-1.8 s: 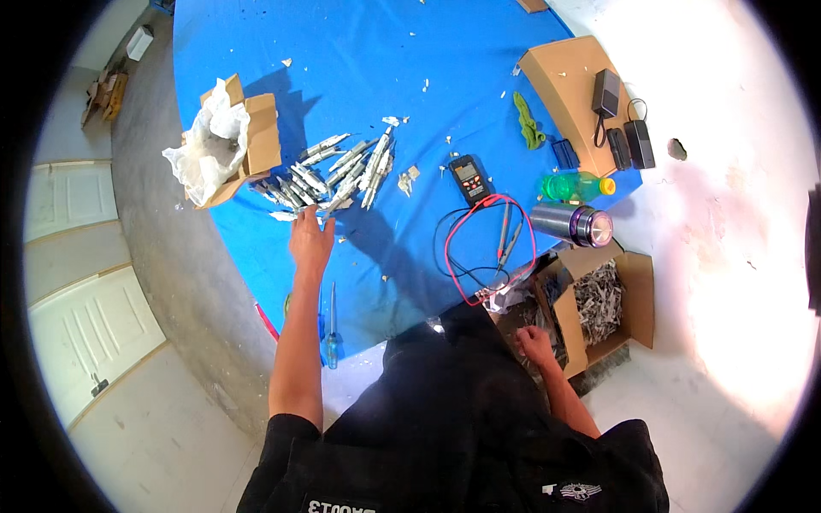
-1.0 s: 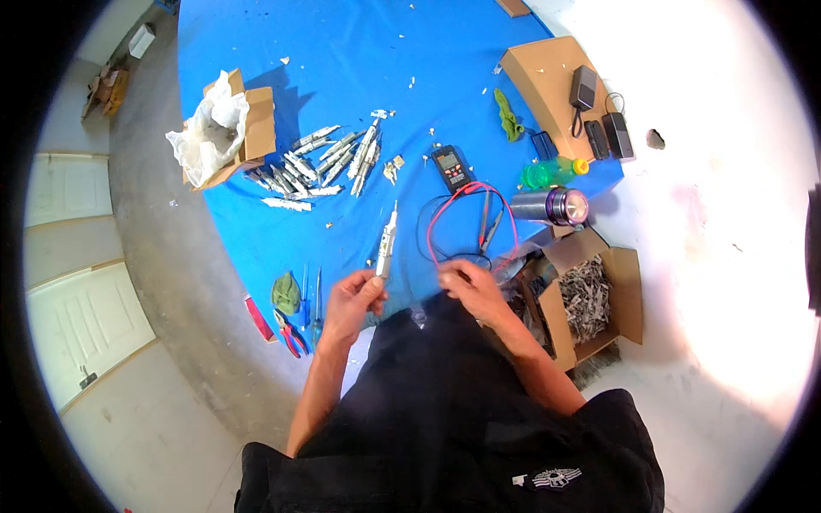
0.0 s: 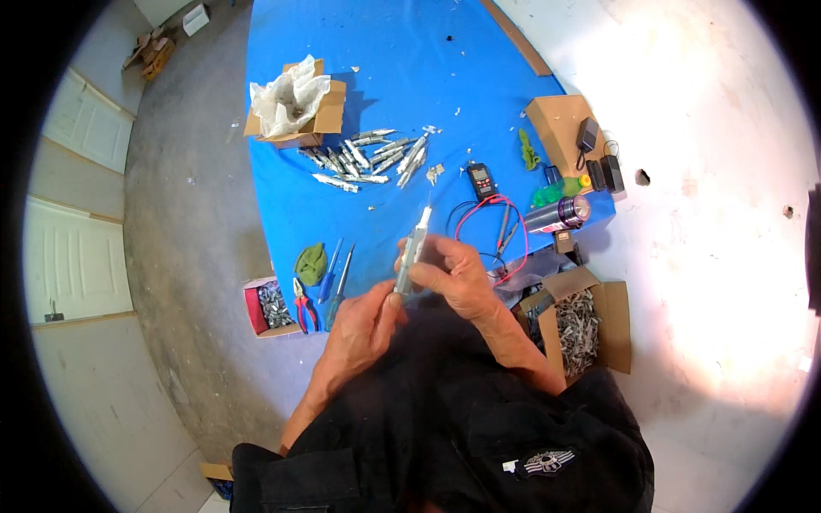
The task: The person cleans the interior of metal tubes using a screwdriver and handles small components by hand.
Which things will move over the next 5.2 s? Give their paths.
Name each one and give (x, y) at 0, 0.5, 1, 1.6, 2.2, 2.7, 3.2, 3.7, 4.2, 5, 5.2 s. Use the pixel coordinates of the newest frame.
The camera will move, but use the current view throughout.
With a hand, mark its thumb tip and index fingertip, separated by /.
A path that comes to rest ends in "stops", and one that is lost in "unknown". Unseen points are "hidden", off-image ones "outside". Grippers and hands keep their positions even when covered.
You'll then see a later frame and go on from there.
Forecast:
white and grey metal tube component: (413, 254) (439, 246) (421, 239) (410, 251) (397, 263) (427, 288) (418, 293) (408, 297) stops
long screwdriver with teal handle: (341, 287) (341, 287) (341, 287) (341, 287) (341, 287) (341, 287) (336, 285) (365, 324) (389, 346) stops
left hand: (397, 299)/(402, 289) (419, 290)/(425, 274) (406, 265)/(398, 242) (400, 260)/(399, 250) (370, 268)/(375, 264) (337, 310)/(327, 304) (334, 314)/(326, 301) (366, 345)/(358, 336) (380, 368)/(375, 354) (375, 372)/(372, 361) (374, 372)/(370, 361)
right hand: (414, 269)/(402, 246) (443, 250)/(429, 231) (421, 259)/(417, 233) (408, 272)/(407, 250) (402, 284)/(401, 279) (427, 299)/(429, 299) (420, 304)/(422, 301) (414, 304)/(413, 303) (416, 308)/(408, 305) stops

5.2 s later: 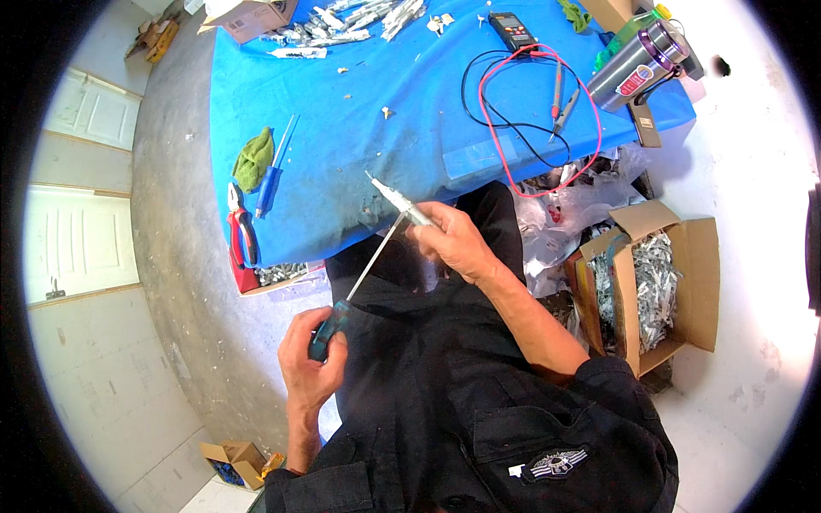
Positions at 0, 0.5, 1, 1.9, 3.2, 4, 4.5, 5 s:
white and grey metal tube component: (407, 208) (402, 213) (410, 206) (418, 233) (405, 208) (402, 208) (397, 212) (395, 208)
long screwdriver with teal handle: (354, 290) (344, 288) (346, 286) (344, 290) (323, 252) (319, 243) (303, 237) (319, 246)
left hand: (334, 336)/(328, 314) (327, 332)/(320, 310) (327, 331)/(320, 310) (327, 335)/(316, 313) (309, 301)/(303, 275) (302, 288)/(295, 267) (285, 285)/(282, 267) (305, 294)/(296, 271)
right hand: (415, 229)/(406, 217) (412, 228)/(413, 212) (417, 221)/(421, 203) (408, 233)/(397, 224) (401, 208)/(407, 225) (400, 210)/(416, 229) (393, 214)/(405, 231) (393, 213)/(406, 230)

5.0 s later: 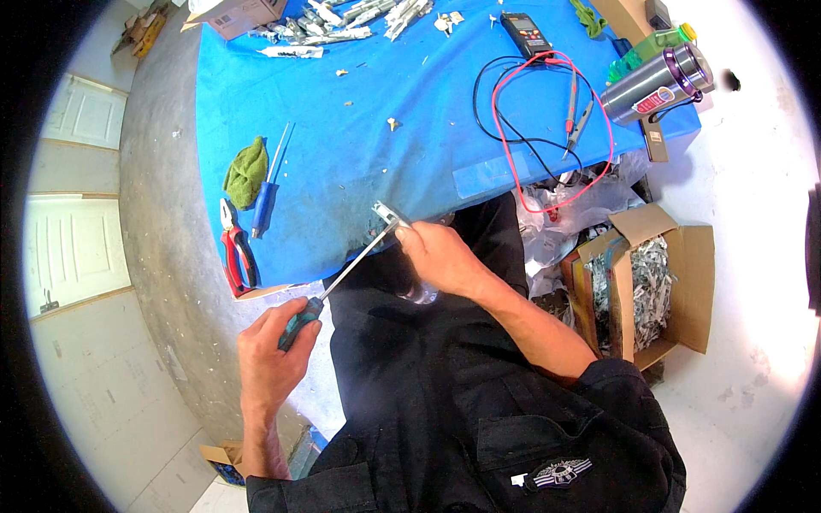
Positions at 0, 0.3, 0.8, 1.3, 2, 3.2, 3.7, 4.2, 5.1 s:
left hand: (313, 323)/(302, 301) (315, 329)/(304, 306) (319, 330)/(312, 305) (300, 328)/(313, 300) (315, 340)/(311, 311) (312, 334)/(305, 304) (321, 338)/(312, 307) (312, 328)/(307, 302) (316, 338)/(308, 309)

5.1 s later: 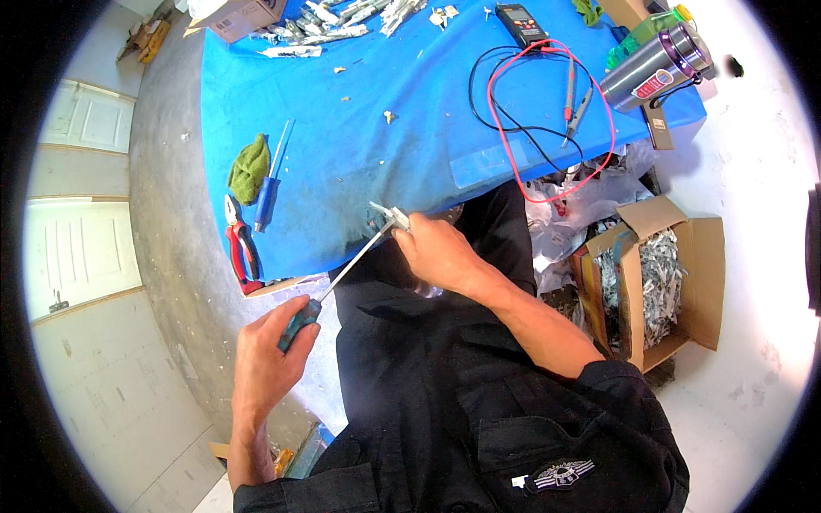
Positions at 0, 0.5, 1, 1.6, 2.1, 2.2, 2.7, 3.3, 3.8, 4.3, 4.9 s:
long screwdriver with teal handle: (331, 289) (326, 277) (330, 285) (338, 284) (339, 282) (338, 283) (334, 279) (340, 286) (340, 285) (345, 290) (349, 285)
left hand: (314, 328)/(306, 300) (305, 321)/(302, 289) (310, 324)/(307, 299) (323, 322)/(317, 297) (328, 317)/(320, 291) (327, 318)/(319, 292) (320, 318)/(313, 289) (330, 318)/(324, 301) (327, 321)/(318, 295) (334, 322)/(327, 305) (338, 319)/(330, 297)

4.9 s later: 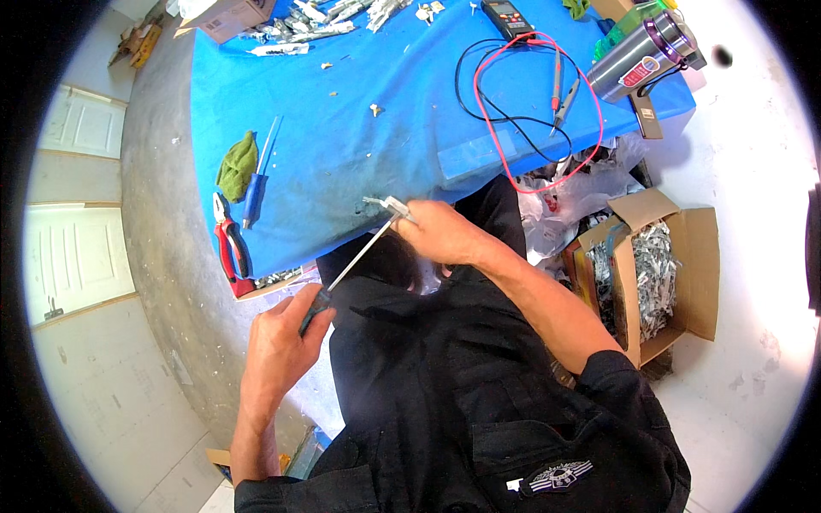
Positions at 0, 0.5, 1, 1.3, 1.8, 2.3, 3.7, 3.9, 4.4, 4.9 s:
white and grey metal tube component: (399, 209) (399, 207) (399, 202) (421, 221) (428, 215) (430, 210) (413, 234) (428, 220) stops
long screwdriver with teal handle: (337, 280) (351, 265) (370, 254) (356, 276) (383, 307) (387, 303) (397, 268) (390, 286) (398, 302) (399, 300)
left hand: (327, 314)/(319, 291) (341, 293)/(337, 274) (368, 275)/(360, 262) (357, 304)/(350, 291) (383, 336)/(373, 321) (388, 336)/(376, 318) (411, 304)/(399, 283) (403, 319)/(391, 298) (406, 334)/(397, 315) (406, 331)/(403, 315)
right hand: (396, 223)/(411, 225) (390, 226)/(409, 241) (388, 218)/(406, 237) (418, 203)/(404, 222) (439, 215)/(435, 199) (437, 215)/(443, 203) (410, 229)/(413, 225) (423, 220)/(425, 215) stops

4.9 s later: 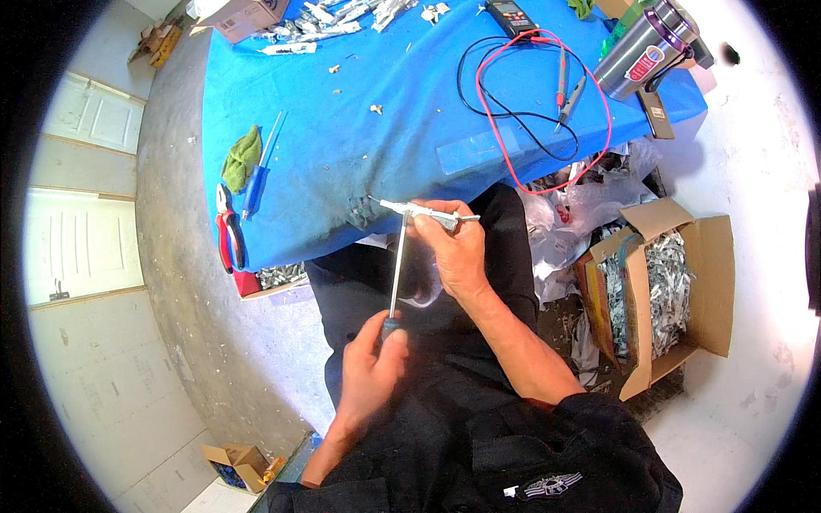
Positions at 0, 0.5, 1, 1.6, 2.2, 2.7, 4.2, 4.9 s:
white and grey metal tube component: (427, 213) (427, 210) (431, 229) (446, 242) (439, 253) (450, 232) (441, 251) (426, 251)
long screwdriver with teal handle: (394, 301) (357, 298) (372, 275) (343, 278) (381, 293) (387, 328) (348, 342) (374, 338)
left hand: (399, 334)/(398, 317) (352, 319)/(362, 319) (362, 328)/(362, 298) (352, 340)/(348, 303) (376, 327)/(373, 307) (382, 359)/(378, 339) (337, 377)/(334, 347) (370, 373)/(360, 344)
right hand: (420, 215)/(424, 207) (419, 216)/(424, 204) (427, 231)/(432, 221) (443, 246)/(449, 236) (436, 257)/(443, 244) (446, 235)/(453, 222) (439, 263)/(443, 241) (438, 251)/(441, 247)

